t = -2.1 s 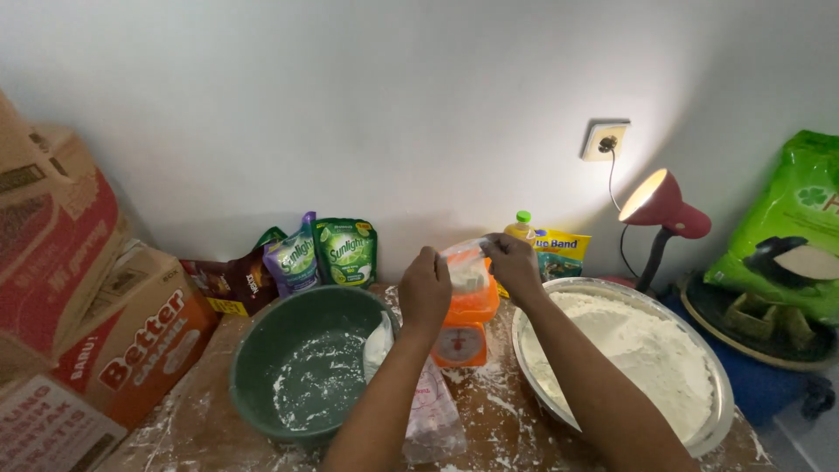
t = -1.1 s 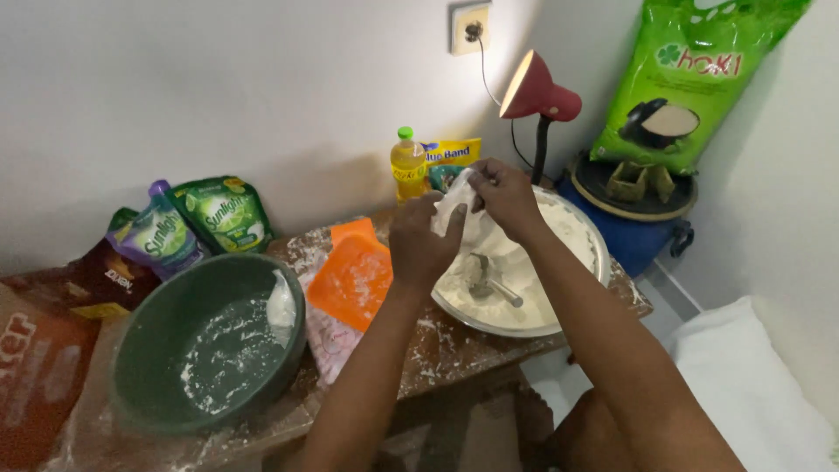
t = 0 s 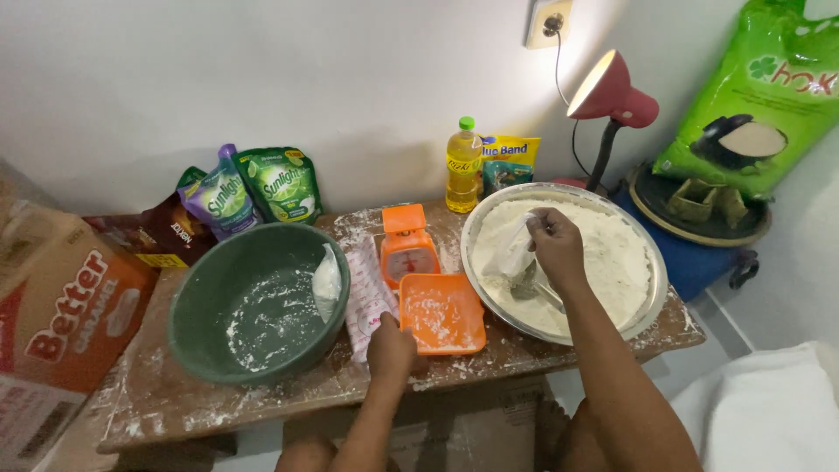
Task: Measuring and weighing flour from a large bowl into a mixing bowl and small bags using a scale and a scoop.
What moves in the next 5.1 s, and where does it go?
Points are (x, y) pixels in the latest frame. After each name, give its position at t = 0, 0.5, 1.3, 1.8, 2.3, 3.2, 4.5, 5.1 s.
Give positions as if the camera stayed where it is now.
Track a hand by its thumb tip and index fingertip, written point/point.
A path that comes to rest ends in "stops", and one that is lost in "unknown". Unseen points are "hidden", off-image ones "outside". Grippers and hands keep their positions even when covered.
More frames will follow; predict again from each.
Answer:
small clear plastic bag of flour: (511, 249) (510, 245) (523, 243) (506, 240) (501, 248) (500, 245) (491, 244) (490, 246)
orange scale tray: (442, 313) (405, 258) (403, 209) stops
metal scoop: (532, 285) (532, 285) (532, 285) (532, 285) (532, 285) (532, 285) (530, 266) (535, 269)
left hand: (408, 328)/(398, 328) (358, 235)/(358, 234) (379, 181)/(368, 166) (510, 243)/(487, 240) (485, 236)/(487, 251) (481, 234)/(488, 241) (474, 244)/(475, 243) (475, 247)/(478, 240)
right hand: (532, 219)/(528, 216) (530, 211)/(526, 210) (538, 214)/(534, 211) (516, 210)/(514, 211) (510, 221)/(513, 221) (502, 220)/(522, 210) (535, 274)/(536, 265) (552, 269)/(548, 271)

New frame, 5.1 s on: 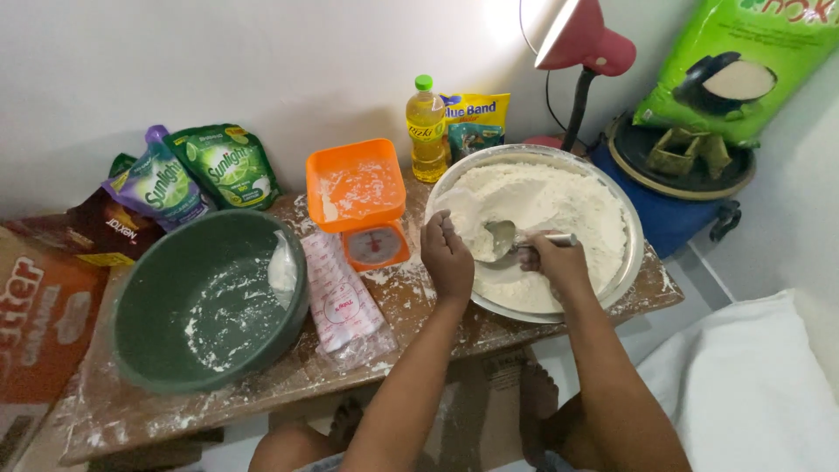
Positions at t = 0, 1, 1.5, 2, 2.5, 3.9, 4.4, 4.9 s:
small clear plastic bag of flour: (459, 220) (458, 214) (460, 216) (460, 214) (461, 211) (465, 215) (471, 223) (475, 212)
metal scoop: (509, 241) (540, 230) (549, 210) (525, 198) (484, 189) (502, 262) stops
left hand: (442, 223)/(446, 214) (449, 228)/(433, 215) (444, 227)/(441, 212) (450, 225)/(446, 209) (455, 228)/(453, 210) (456, 230)/(455, 217) (448, 224)/(445, 218) (449, 192)/(442, 186)
right hand: (527, 240)/(523, 241) (570, 228)/(569, 231) (585, 207)/(578, 207) (554, 186)/(548, 187) (476, 178)/(490, 180) (526, 256)/(513, 247) (478, 187)/(480, 191) (499, 183)/(500, 187)

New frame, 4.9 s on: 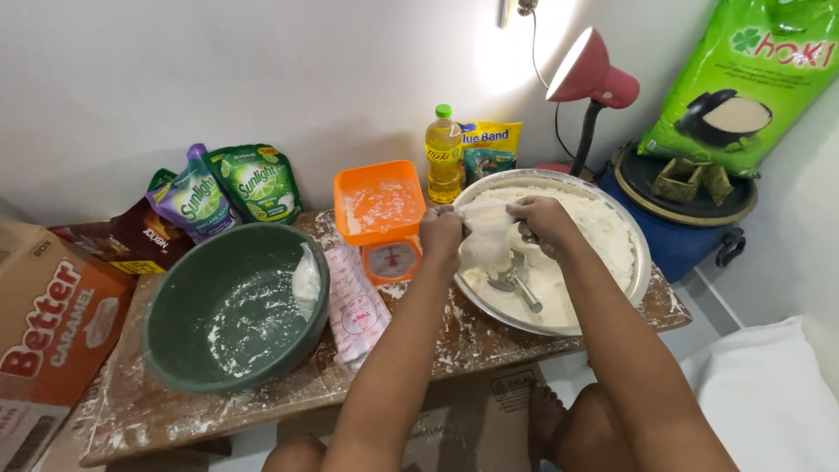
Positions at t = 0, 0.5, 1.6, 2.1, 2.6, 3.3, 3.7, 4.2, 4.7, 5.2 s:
small clear plastic bag of flour: (486, 235) (490, 235) (492, 235) (493, 245) (494, 233) (392, 172) (371, 173) (382, 204) (381, 215) (380, 221)
left hand: (461, 214)/(454, 209) (459, 213)/(469, 210) (460, 226)/(459, 224) (462, 228)/(458, 230) (473, 216)/(468, 217) (353, 140)/(353, 142) (333, 155)/(334, 155) (345, 203)/(348, 202) (355, 235)/(352, 227) (339, 261)/(338, 242)
right hand: (510, 206)/(510, 211) (515, 214)/(504, 210) (509, 220)/(516, 229) (509, 228)/(512, 236) (512, 211)/(517, 224) (410, 128)/(414, 134) (385, 153)/(389, 150) (400, 195)/(404, 192) (408, 219)/(412, 213) (416, 226)/(422, 216)

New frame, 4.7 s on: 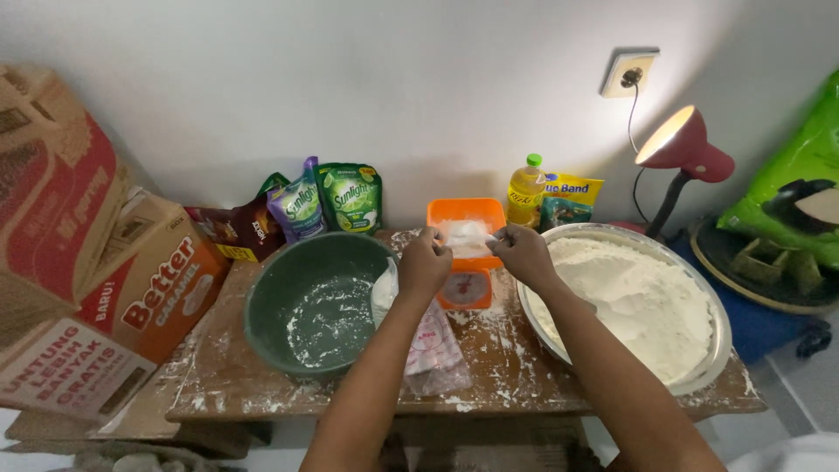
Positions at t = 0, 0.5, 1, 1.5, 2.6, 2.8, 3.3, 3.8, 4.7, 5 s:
small clear plastic bag of flour: (465, 237) (464, 242) (465, 238) (465, 238) (465, 238) (465, 238) (465, 238) (466, 238) (471, 204) (477, 209)
left hand: (447, 250)/(443, 243) (430, 271)/(429, 255) (412, 284)/(415, 274) (412, 284)/(415, 276) (410, 285)/(413, 280) (410, 286)/(415, 281) (415, 281)/(414, 268) (453, 250)/(443, 245) (450, 191)/(444, 195) (451, 175)/(450, 184)
right hand: (493, 245)/(495, 240) (501, 252)/(506, 244) (507, 280)/(506, 275) (503, 287)/(500, 282) (502, 288)/(501, 283) (503, 289)/(501, 283) (505, 281)/(509, 269) (487, 243)/(495, 234) (492, 189)/(493, 194) (505, 175)/(501, 180)

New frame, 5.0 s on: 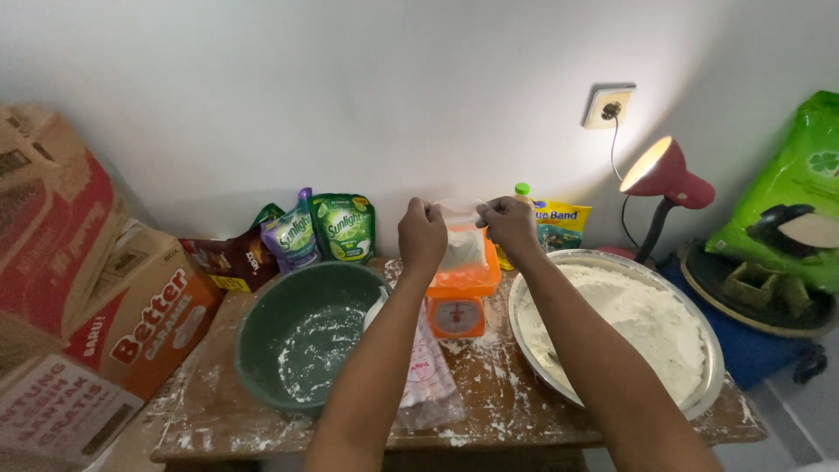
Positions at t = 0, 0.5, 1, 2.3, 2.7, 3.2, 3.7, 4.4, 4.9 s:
small clear plastic bag of flour: (461, 240) (515, 238) (563, 279) (543, 326) (537, 329) (532, 327) (537, 332) (534, 329) (533, 322)
left hand: (434, 209)/(434, 217) (487, 202)/(486, 209) (545, 256)/(539, 264) (533, 302)/(538, 311) (517, 306)/(521, 311) (509, 293)/(517, 302) (539, 314)/(532, 310) (527, 303)/(526, 310) (541, 327)/(516, 304)
right hand: (487, 208)/(484, 212) (543, 203)/(541, 208) (590, 250)/(589, 257) (557, 313)/(558, 317) (563, 312)/(563, 316) (566, 314)/(561, 306) (555, 316)/(563, 310) (553, 314)/(555, 305) (553, 299)/(551, 300)

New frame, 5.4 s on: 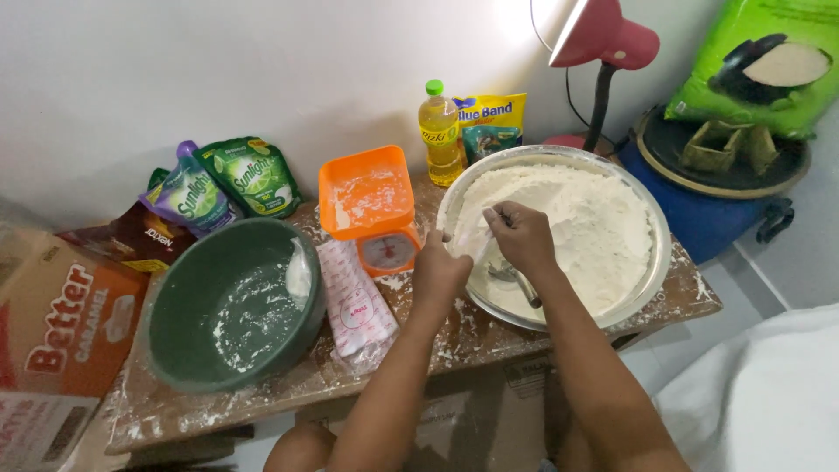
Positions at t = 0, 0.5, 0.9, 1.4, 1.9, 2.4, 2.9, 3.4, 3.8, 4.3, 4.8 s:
metal scoop: (515, 277) (515, 277) (514, 269) (524, 243) (516, 236) (552, 216) (542, 211) (511, 214) (501, 215) (550, 198) (521, 228)
left hand: (465, 260)/(449, 240) (446, 227)/(448, 239) (446, 228)/(451, 237) (448, 225)/(430, 227) (452, 236)/(458, 231) (453, 243)/(447, 220) (463, 235)/(457, 222) (482, 240)/(479, 230) (460, 231)/(457, 220) (452, 229)/(452, 221) (448, 231)/(448, 222)
right hand: (487, 212)/(487, 214) (518, 227)/(508, 216) (511, 316)/(510, 281) (534, 243)/(532, 240) (532, 235)/(530, 229) (591, 211)/(586, 207) (586, 197)/(578, 199) (511, 214)/(518, 206) (516, 212)/(519, 198) (600, 178)/(596, 173) (525, 239)/(537, 225)

